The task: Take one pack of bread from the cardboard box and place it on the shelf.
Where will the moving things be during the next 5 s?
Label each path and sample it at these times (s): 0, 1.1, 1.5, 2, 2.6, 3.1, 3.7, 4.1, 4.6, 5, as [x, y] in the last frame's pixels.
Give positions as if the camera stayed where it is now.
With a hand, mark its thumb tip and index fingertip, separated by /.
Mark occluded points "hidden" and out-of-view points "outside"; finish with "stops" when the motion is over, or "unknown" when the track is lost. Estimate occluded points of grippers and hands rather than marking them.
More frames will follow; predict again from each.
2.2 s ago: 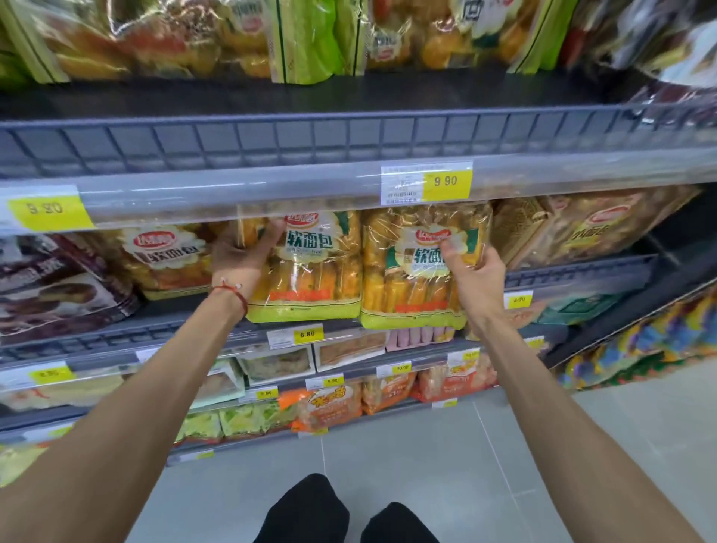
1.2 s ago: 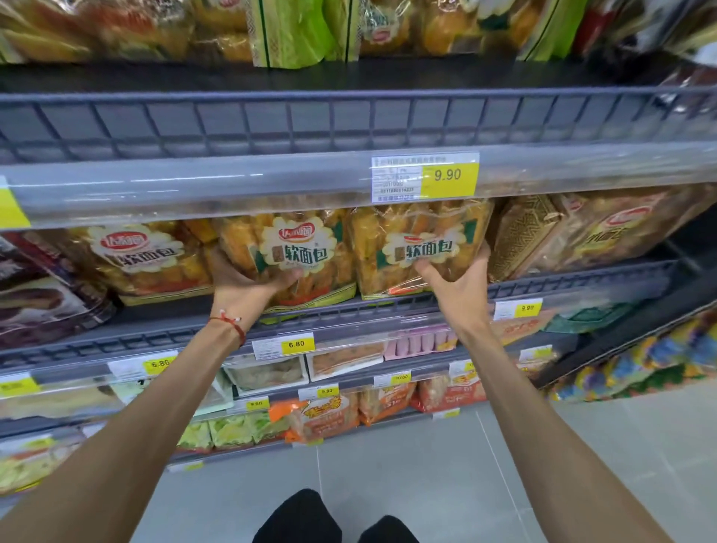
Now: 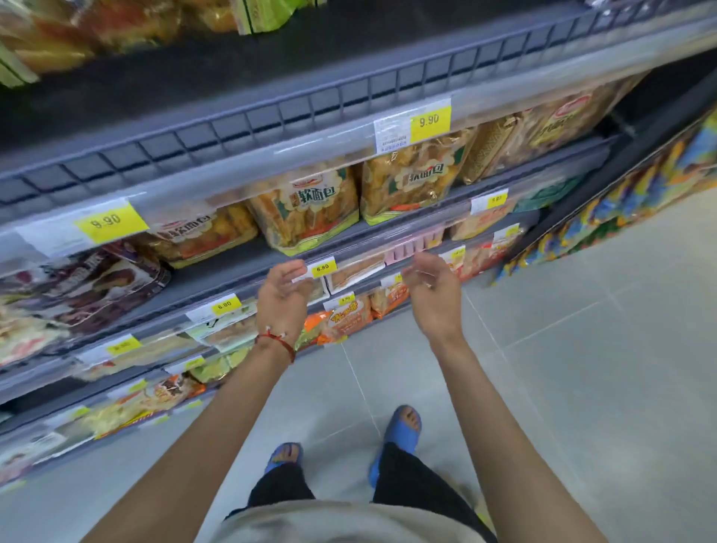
left hand: [307, 281]/[304, 267] outside outside outside outside outside outside outside outside outside
right hand: [405, 272]/[409, 262] outside outside outside outside outside outside outside outside outside

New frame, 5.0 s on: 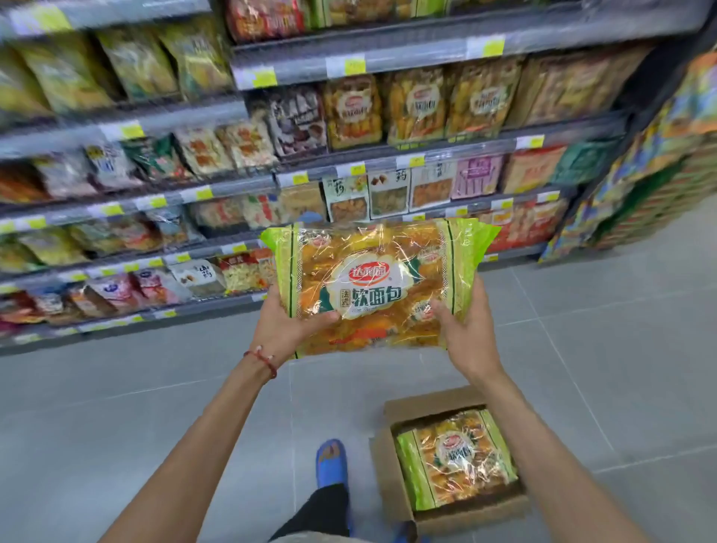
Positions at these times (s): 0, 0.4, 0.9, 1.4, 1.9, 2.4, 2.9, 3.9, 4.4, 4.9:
green-edged flat bread pack: [375, 286] [337, 157] [326, 37] outside outside stops
left hand: [343, 316]/[303, 275] [307, 188]/[277, 150] [298, 54]/[264, 28] outside outside outside [347, 34]/[342, 16] [390, 375]/[402, 365] [409, 405]/[418, 407] [428, 440]/[429, 439]
right hand: [435, 297]/[460, 262] [398, 177]/[441, 148] [384, 62]/[431, 39] outside outside outside [402, 57]/[402, 46] [433, 437]/[436, 423] [476, 445]/[477, 438] [519, 460]/[512, 453]

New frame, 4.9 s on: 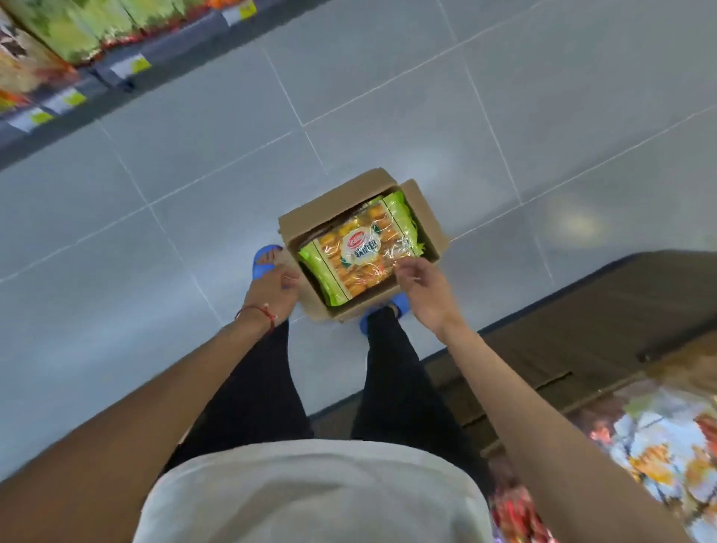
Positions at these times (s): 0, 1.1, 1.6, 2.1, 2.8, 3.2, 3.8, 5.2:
green-edged flat bread pack: [361, 246] [360, 244] [350, 250] [276, 248] [26, 136] outside hidden hidden
left hand: [291, 282]/[298, 275] [339, 257]/[312, 258] [318, 255]/[304, 246] [205, 239]/[190, 223] outside unknown
right hand: [403, 273]/[396, 263] [388, 227]/[406, 211] [388, 234]/[394, 223] [333, 255]/[346, 226] [63, 195]/[175, 18] unknown

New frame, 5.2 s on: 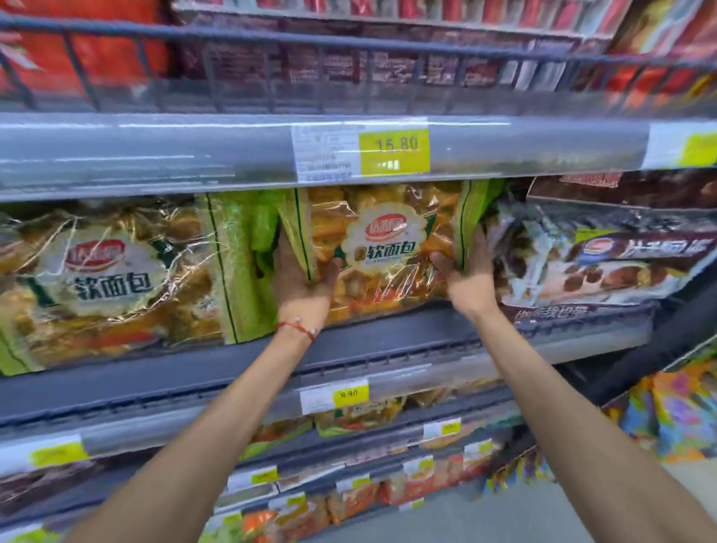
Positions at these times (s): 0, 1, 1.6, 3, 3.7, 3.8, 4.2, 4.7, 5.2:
green-edged flat bread pack: [384, 244] [358, 256] stops
left hand: [343, 254]/[284, 227] [373, 361]/[375, 328] outside unknown
right hand: [414, 270]/[443, 227] [429, 376]/[426, 350] outside unknown

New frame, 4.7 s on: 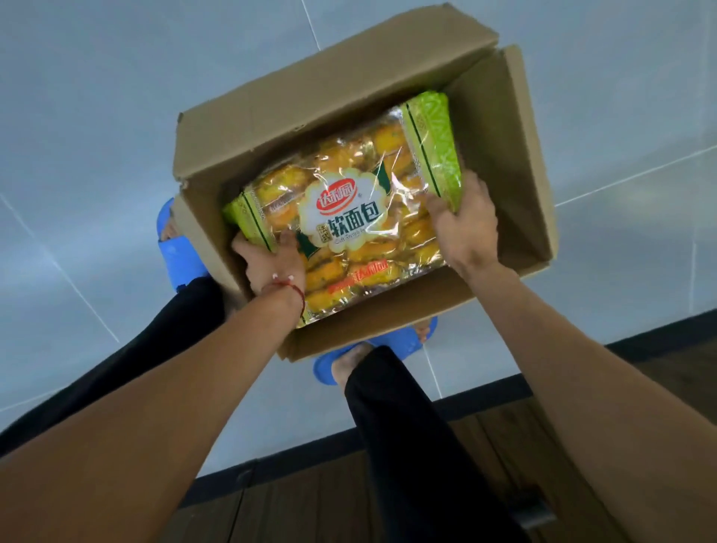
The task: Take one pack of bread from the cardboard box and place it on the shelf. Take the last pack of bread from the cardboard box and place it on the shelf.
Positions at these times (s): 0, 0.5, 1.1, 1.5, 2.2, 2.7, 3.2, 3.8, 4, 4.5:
green-edged flat bread pack: [347, 210] [286, 272] hidden hidden hidden hidden hidden hidden hidden hidden
left hand: [283, 229]/[242, 233] [79, 215]/[20, 147] unknown
right hand: [428, 193]/[454, 176] [492, 306]/[535, 256] unknown

